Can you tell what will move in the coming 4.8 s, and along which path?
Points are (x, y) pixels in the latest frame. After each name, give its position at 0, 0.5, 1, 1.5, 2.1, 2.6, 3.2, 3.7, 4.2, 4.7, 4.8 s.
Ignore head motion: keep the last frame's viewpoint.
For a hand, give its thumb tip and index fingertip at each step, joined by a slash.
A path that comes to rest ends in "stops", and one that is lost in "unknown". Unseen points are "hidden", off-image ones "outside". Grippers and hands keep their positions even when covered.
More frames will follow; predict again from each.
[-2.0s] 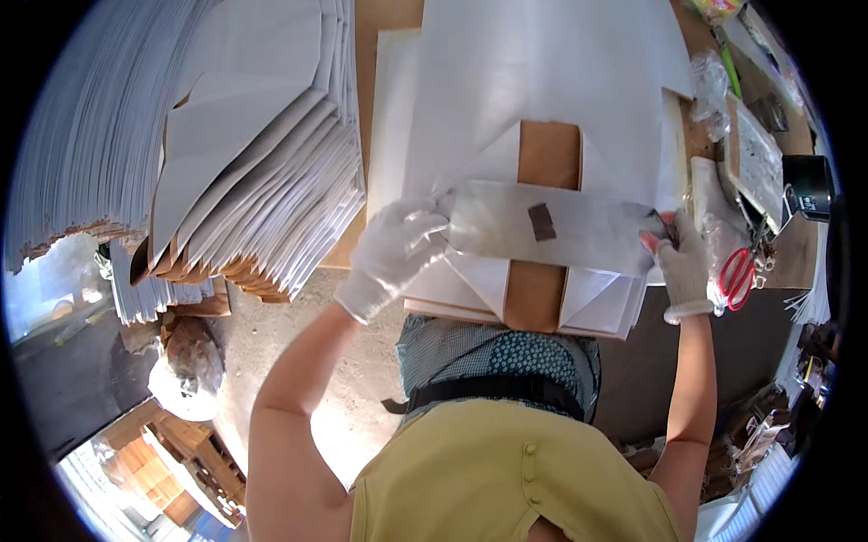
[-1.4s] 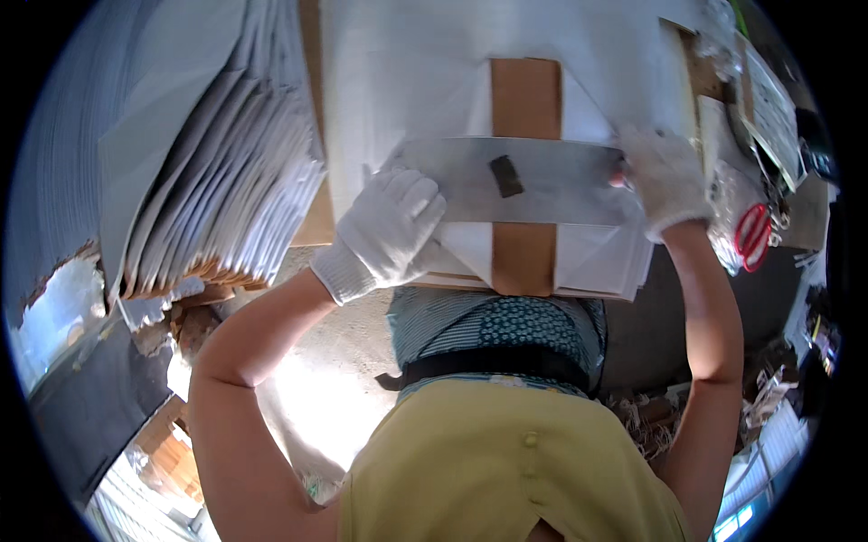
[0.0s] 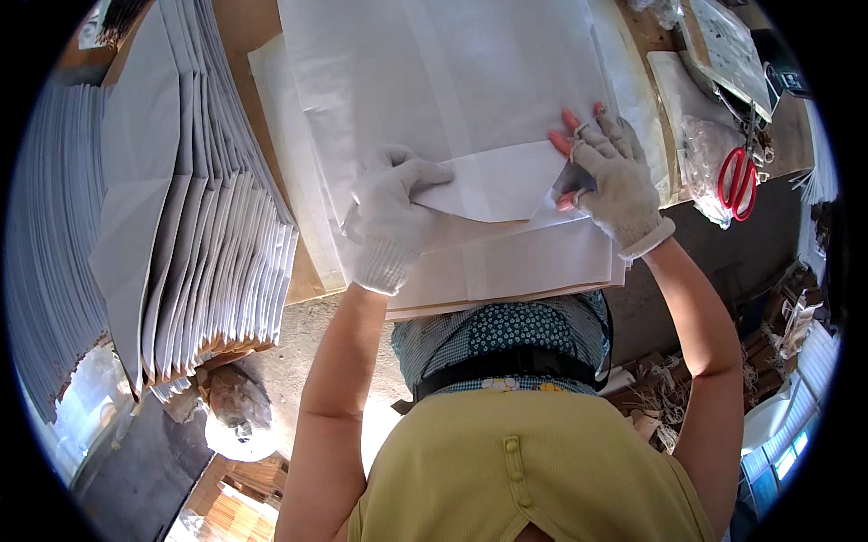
grey metal template plate: (575, 179) (598, 172) (573, 182) (513, 86) (476, 46) stops
white paper bag with brown lining: (454, 102) (463, 105) (453, 49) (390, 37) (161, 149) (135, 144) stops
white paper bag with brown lining: (502, 268) (502, 268) (502, 268) (502, 268) (502, 268) (450, 118) (445, 98) (444, 76) (442, 81) (460, 78) (464, 67)
left hand: (440, 196)/(445, 177) (441, 193)/(430, 162) (370, 217)/(357, 186) (280, 188)/(291, 198) (126, 304)/(128, 296) (340, 254)/(334, 219) (345, 226)/(350, 217) (358, 164)/(342, 168) (446, 157)/(411, 128) (455, 177)/(422, 125) (465, 178)/(439, 117)
right hand: (571, 197)/(561, 142) (497, 182)/(480, 150) (575, 159)/(561, 131) (621, 93)/(614, 72) (619, 180)/(614, 132) (622, 263)/(610, 238) (650, 172)/(641, 164) (609, 100)/(608, 98) (581, 97)/(598, 72) (593, 111)/(604, 68) (601, 107)/(613, 65)

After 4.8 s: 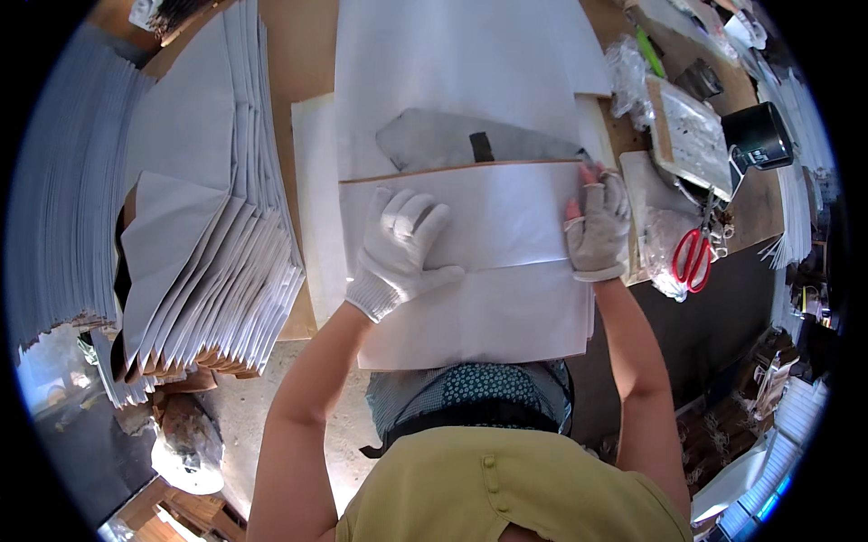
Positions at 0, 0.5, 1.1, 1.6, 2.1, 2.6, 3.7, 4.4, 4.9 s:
grey metal template plate: (477, 141) (477, 141) (477, 141) (477, 141) (477, 141) (477, 141) (477, 141) (477, 141) (517, 141)
white paper bag with brown lining: (468, 163) (464, 159) (478, 216) (477, 191) (476, 213) (466, 212) (455, 207) (464, 192) (463, 154)
left hand: (454, 255)/(442, 201) (445, 204)/(448, 153) (449, 339)/(440, 331) (510, 267)/(508, 247) (508, 204)/(486, 214) (500, 200)/(480, 193) (391, 247)/(386, 205) (464, 226)/(439, 174) (417, 285)/(393, 241)
right hand: (574, 201)/(587, 165) (551, 197)/(547, 182) (575, 251)/(567, 228) (580, 273)/(582, 248) (528, 296)/(546, 250) (515, 274)/(529, 225) (445, 259)/(429, 232) (477, 357)/(453, 343) (611, 176)/(620, 154)

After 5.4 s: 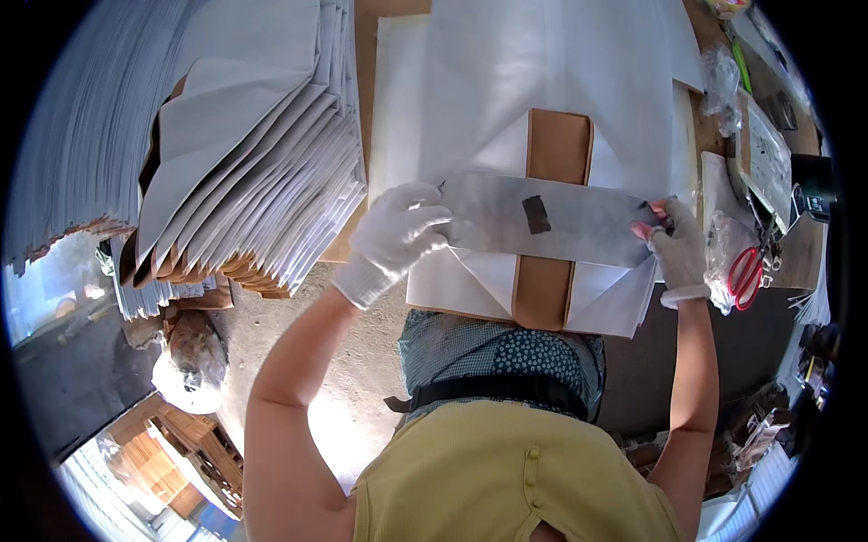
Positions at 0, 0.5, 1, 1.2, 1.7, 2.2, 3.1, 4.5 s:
grey metal template plate: (542, 217) (534, 219) (539, 217) (546, 195) (622, 232) (644, 228) (530, 210) (583, 99)
white paper bag with brown lining: (549, 115) (548, 136) (557, 145) (556, 147) (552, 137) (551, 141) (523, 75) (260, 30)
white paper bag with brown lining: (441, 285) (441, 285) (441, 285) (441, 285) (441, 285) (441, 285) (441, 285) (554, 143)
left hand: (446, 237)/(448, 210) (471, 271)/(479, 247) (486, 256)/(491, 242) (489, 220)/(486, 172) (512, 212)/(515, 189) (510, 220)/(519, 197) (424, 214)/(421, 199) (428, 208)/(424, 207)
right hand: (645, 230)/(652, 211) (632, 214)/(634, 194) (616, 273)/(622, 236) (612, 258)/(619, 213) (613, 253)/(615, 198) (562, 215)/(558, 183) (618, 239)/(634, 199) (716, 239)/(713, 227)

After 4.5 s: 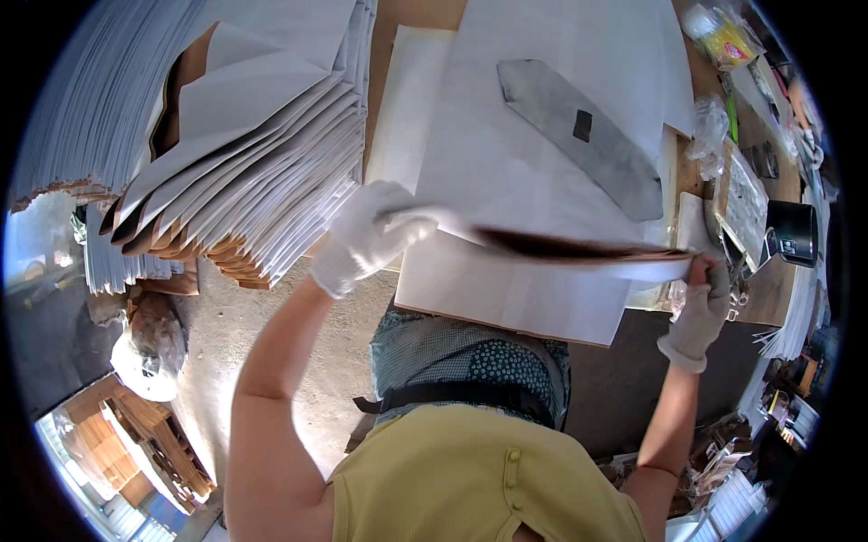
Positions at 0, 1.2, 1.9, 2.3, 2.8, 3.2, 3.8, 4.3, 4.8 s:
white paper bag with brown lining: (542, 169) (550, 164) (582, 165) (557, 198) (551, 176) (555, 193) (536, 193) (542, 185) (548, 159)
left hand: (418, 218)/(414, 216) (501, 189)/(493, 163) (545, 207)/(577, 182) (516, 344)/(508, 331) (565, 255)/(569, 238) (552, 247)/(546, 235) (568, 201)/(547, 189) (570, 194)/(563, 177) (441, 160)/(457, 163)
right hand: (687, 271)/(685, 260) (515, 195)/(523, 153) (644, 226)/(650, 214) (629, 250)/(628, 236) (638, 276)/(640, 270) (596, 291)/(613, 261) (539, 331)/(540, 296) (559, 261)/(585, 220) (569, 214)/(584, 171)

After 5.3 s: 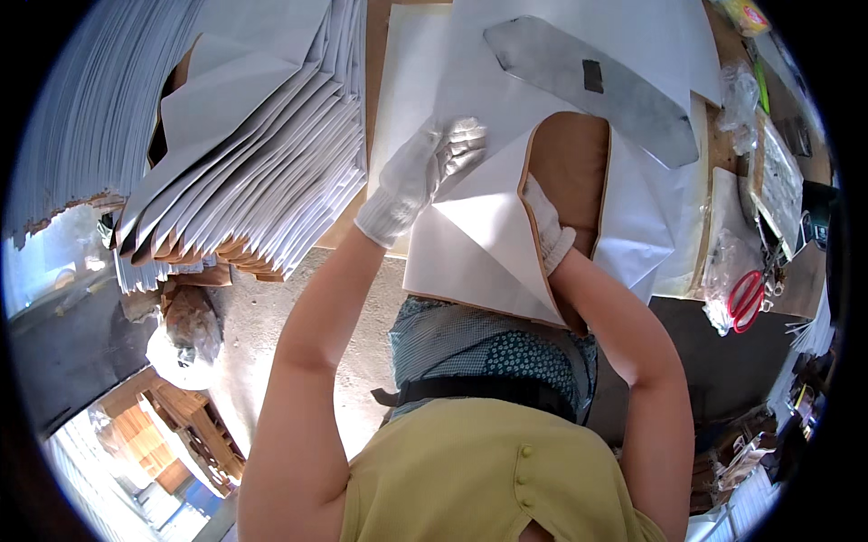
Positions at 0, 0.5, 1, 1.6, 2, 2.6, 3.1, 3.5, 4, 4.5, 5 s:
grey metal template plate: (593, 81) (593, 81) (593, 81) (638, 102) (560, 220) (550, 219) (557, 219) (620, 213) (629, 241) (655, 236) (552, 204)
white paper bag with brown lining: (556, 135) (557, 139) (554, 139) (565, 110) (568, 120) (554, 143) (560, 155) (551, 146) (548, 143) (552, 148) (563, 109)
left hand: (430, 108)/(476, 119) (511, 185)/(496, 136) (553, 173)/(535, 116) (493, 232)/(483, 178) (458, 235)/(457, 213) (490, 272)/(499, 249) (503, 258)/(507, 244) (537, 191)/(525, 135) (535, 225)/(546, 215) (536, 214)/(541, 179) (453, 209)/(448, 174)
right hand: (476, 218)/(482, 179) (605, 219)/(602, 185) (532, 323)/(521, 299) (731, 196)/(731, 180) (666, 245)/(673, 220) (645, 215)/(647, 194) (632, 275)/(641, 242) (627, 240)/(642, 174) (628, 251)/(629, 213) (568, 208)/(567, 173) (660, 228)/(662, 197)

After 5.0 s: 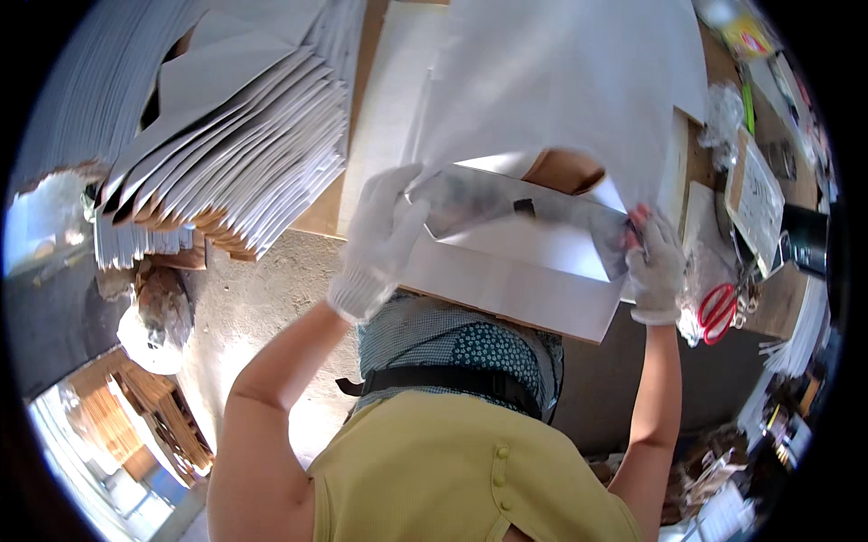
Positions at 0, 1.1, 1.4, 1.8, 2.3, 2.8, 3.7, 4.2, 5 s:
grey metal template plate: (522, 206) (554, 94) stops
white paper bag with brown lining: (542, 115) (237, 36) (219, 41) stops
white paper bag with brown lining: (509, 291) (509, 291) (520, 170) (526, 136) (532, 122) (533, 109) (527, 104) (546, 90) (591, 147)
left hand: (422, 205)/(420, 170) (124, 159)/(129, 158) (146, 234)/(128, 210) (417, 170)/(397, 184) (418, 144)/(404, 162) (490, 174)/(480, 140) (495, 169)/(480, 133) (513, 186)/(521, 122) (523, 222)/(546, 189)
right hand: (631, 238)/(636, 207) (621, 252)/(642, 213) (605, 342)/(610, 311) (714, 246)/(705, 233) (651, 180)/(650, 165) (656, 189)/(652, 198) (611, 165)/(634, 142) (664, 176)/(672, 157) (644, 234)/(647, 222)

